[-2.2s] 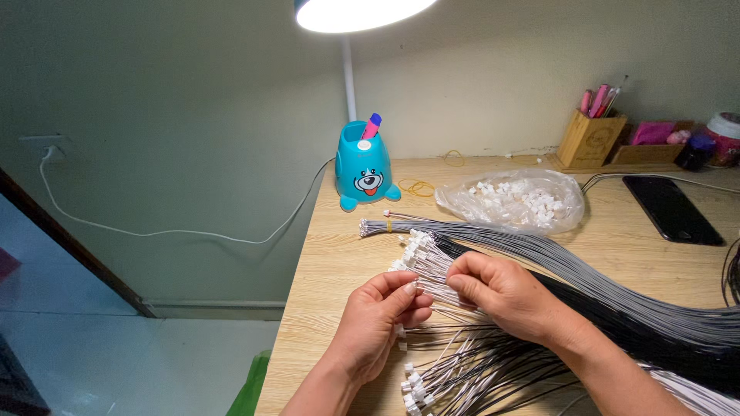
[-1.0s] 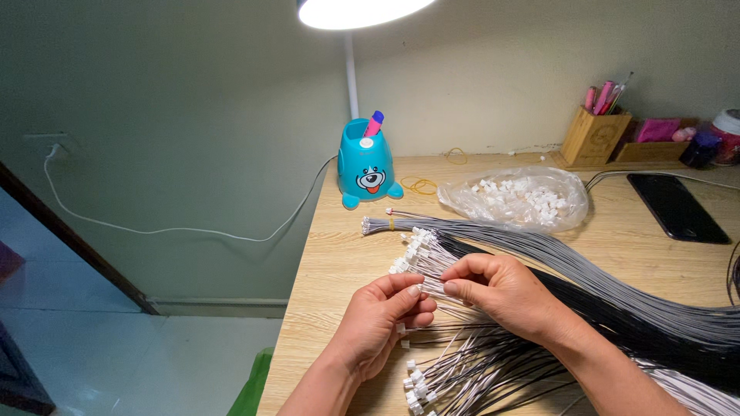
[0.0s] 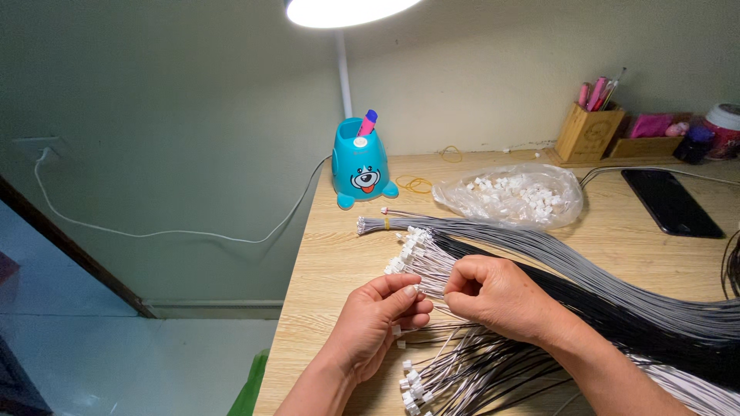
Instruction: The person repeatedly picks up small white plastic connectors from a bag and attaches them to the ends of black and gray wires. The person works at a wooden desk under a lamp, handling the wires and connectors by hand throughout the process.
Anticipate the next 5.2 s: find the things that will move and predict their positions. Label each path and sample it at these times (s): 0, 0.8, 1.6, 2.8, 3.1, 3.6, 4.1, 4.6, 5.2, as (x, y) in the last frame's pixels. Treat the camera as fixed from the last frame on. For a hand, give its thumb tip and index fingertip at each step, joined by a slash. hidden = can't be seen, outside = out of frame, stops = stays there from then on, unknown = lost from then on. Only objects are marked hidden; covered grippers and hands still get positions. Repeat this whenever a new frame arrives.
white connector on white wire: hidden hidden hidden hidden (390, 296) (412, 288) (412, 280) stops
thin black wire: hidden hidden hidden hidden hidden (464, 245) (469, 239) (470, 241) (443, 273)
left hand: (417, 290)/(421, 282) (418, 290)/(422, 281) (422, 296)/(427, 287) (393, 305)/(382, 297) (390, 302)/(385, 298) (417, 293)/(408, 294) (410, 281)/(416, 278) (410, 282)/(413, 275) (413, 284)/(419, 274)
right hand: (455, 300)/(457, 305) (442, 295)/(449, 303) (440, 297)/(445, 305) (442, 333)/(440, 328) (458, 275)/(452, 278) (468, 247)/(468, 246) (475, 240)/(473, 242) (478, 246)/(477, 242) (454, 277)/(450, 276)

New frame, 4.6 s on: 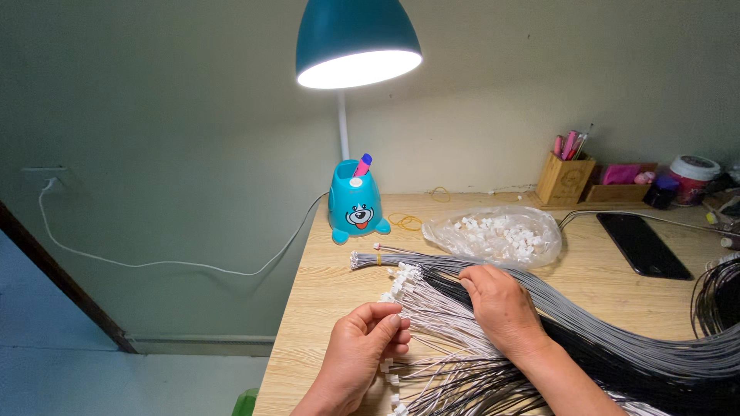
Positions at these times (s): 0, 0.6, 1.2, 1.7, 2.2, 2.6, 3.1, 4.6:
white connector on white wire: (399, 314) (402, 316) (402, 319) (402, 320) (406, 323) (409, 326) (390, 372) hidden
thin black wire: (457, 277) (430, 308) (422, 325) (421, 327) (418, 329) (418, 332) (411, 372) hidden
left hand: (399, 317)/(402, 310) (402, 318)/(407, 308) (400, 320)/(406, 310) (401, 322)/(409, 312) (406, 324)/(410, 316) (409, 328)/(412, 319) (368, 333)/(364, 329) (389, 308)/(393, 304)
right hand: (464, 282)/(463, 279) (440, 312)/(436, 311) (429, 329)/(427, 333) (430, 331)/(428, 333) (430, 334)/(430, 340) (427, 338)/(427, 343) (414, 379)/(414, 375) (430, 312)/(428, 312)

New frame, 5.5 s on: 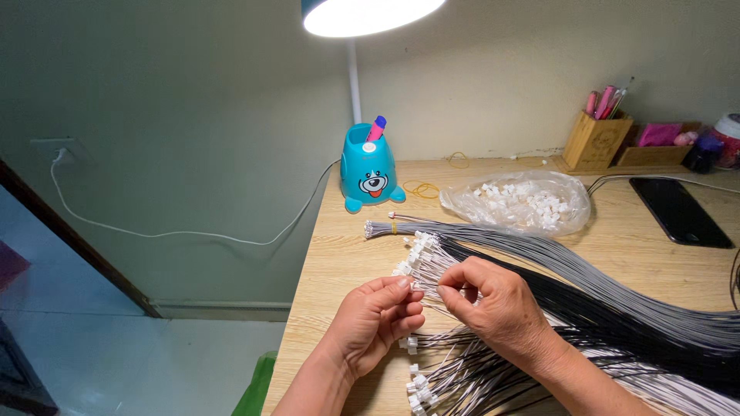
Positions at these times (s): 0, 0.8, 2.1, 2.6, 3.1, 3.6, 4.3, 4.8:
white connector on white wire: (414, 284) (416, 285) (420, 290) (410, 320) hidden hidden hidden hidden
thin black wire: (436, 288) (436, 293) (430, 299) (431, 324) hidden hidden hidden hidden
thin black wire: hidden hidden hidden hidden hidden (463, 254) (458, 262) (439, 289)
left hand: (412, 283)/(413, 287) (412, 285)/(412, 284) (418, 288)/(422, 290) (388, 298)/(390, 295) (402, 296)/(394, 286) (401, 290)/(399, 283) (420, 285)/(416, 279) (413, 279)/(417, 287)
right hand: (444, 290)/(445, 297) (450, 298)/(448, 300) (439, 303)/(439, 310) (441, 328)/(429, 327) (443, 310)/(432, 312) (469, 256)/(468, 262) (467, 269)/(463, 269) (445, 291)/(451, 299)

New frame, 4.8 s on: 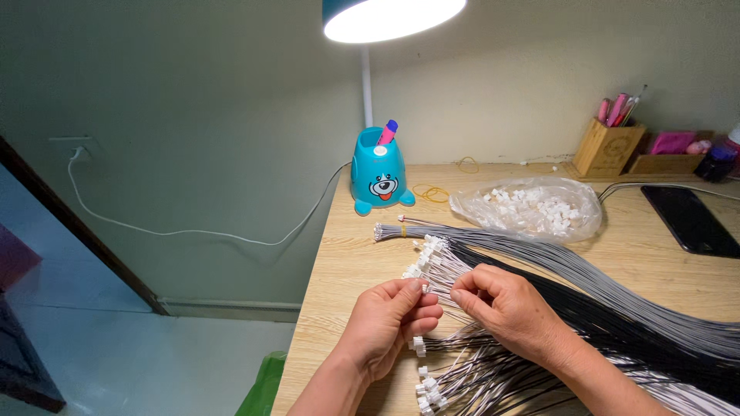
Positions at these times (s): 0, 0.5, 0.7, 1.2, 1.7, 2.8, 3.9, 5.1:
white connector on white wire: hidden hidden hidden hidden hidden (406, 297) (417, 289) (424, 293)
thin black wire: hidden hidden hidden hidden hidden hidden (458, 277) (445, 300)
left hand: (423, 282)/(427, 290) (423, 284)/(428, 294) (424, 286)/(430, 293) (426, 286)/(430, 294) (432, 289)/(436, 299) (404, 302)/(404, 302) (417, 287)/(419, 290) (421, 292)/(426, 289)
right hand: (455, 294)/(460, 303) (456, 296)/(460, 306) (455, 296)/(459, 306) (453, 299)/(457, 309) (453, 300)/(455, 311) (463, 285)/(466, 291) (467, 281)/(460, 279) (454, 305)/(454, 311)

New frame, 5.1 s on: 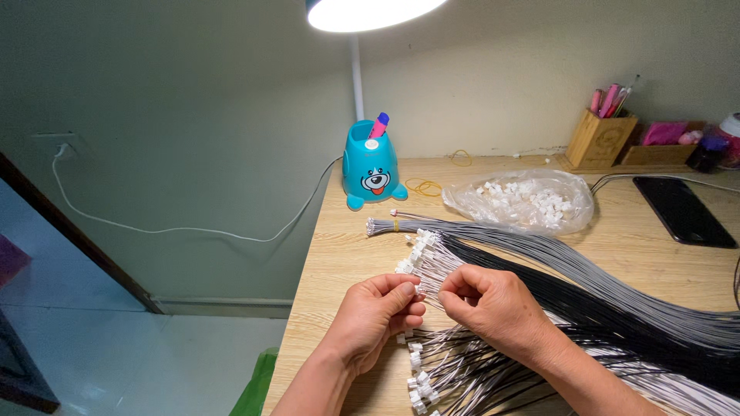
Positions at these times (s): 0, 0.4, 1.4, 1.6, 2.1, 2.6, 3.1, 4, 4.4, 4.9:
white connector on white wire: (416, 288) (419, 288) (423, 299) (411, 328) hidden hidden hidden hidden hidden hidden
thin black wire: (437, 295) (436, 296) (431, 304) (432, 324) hidden hidden hidden hidden hidden hidden
white connector on white wire: hidden hidden hidden hidden (407, 290) (412, 278) (426, 287) (423, 283) (417, 287) (416, 289)
thin black wire: hidden hidden hidden hidden hidden (474, 261) (466, 262) (451, 276) (445, 286) (448, 283)
left hand: (413, 286)/(418, 284) (415, 288)/(419, 284) (418, 297)/(420, 294) (411, 332)/(408, 329) (406, 301)/(410, 290) (407, 285)/(412, 282) (426, 289)/(427, 287) (424, 285)/(425, 280) (423, 293)/(421, 278) (420, 290)/(418, 278)
right hand: (447, 299)/(446, 306) (448, 300)/(448, 306) (439, 309)/(438, 318) (441, 324)/(442, 334) (470, 309)/(440, 313) (478, 261)/(476, 265) (472, 265)/(469, 269) (455, 278)/(455, 284) (446, 286)/(446, 297) (451, 283)/(456, 298)

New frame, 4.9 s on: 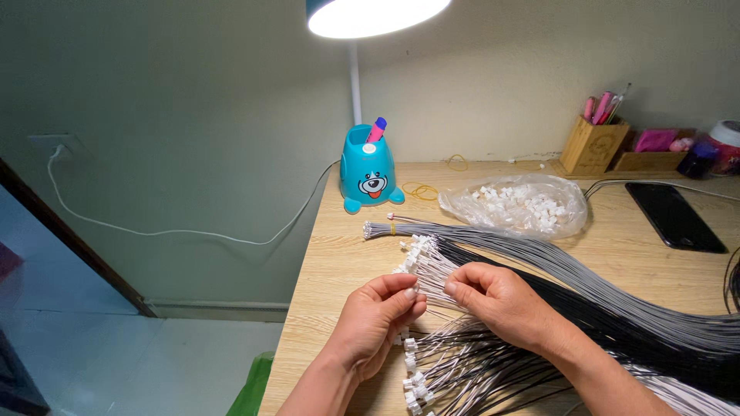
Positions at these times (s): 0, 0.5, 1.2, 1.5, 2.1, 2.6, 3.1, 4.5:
thin black wire: (444, 287) (443, 296) (439, 299) (434, 297) (429, 303) hidden hidden hidden
white connector on white wire: hidden hidden hidden hidden hidden (394, 293) (399, 293) (412, 287)
thin black wire: hidden hidden hidden hidden hidden hidden (469, 265) (435, 291)
left hand: (416, 293)/(414, 281) (416, 295)/(418, 282) (419, 297)/(419, 284) (419, 298)/(420, 286) (419, 303)/(422, 291) (395, 301)/(390, 287) (393, 302)/(399, 290) (409, 279)/(411, 288)
right hand: (447, 286)/(452, 301) (448, 295)/(458, 311) (448, 300)/(454, 310) (440, 298)/(443, 309) (436, 306)/(440, 316) (448, 288)/(441, 288) (474, 267)/(472, 266) (440, 294)/(444, 306)

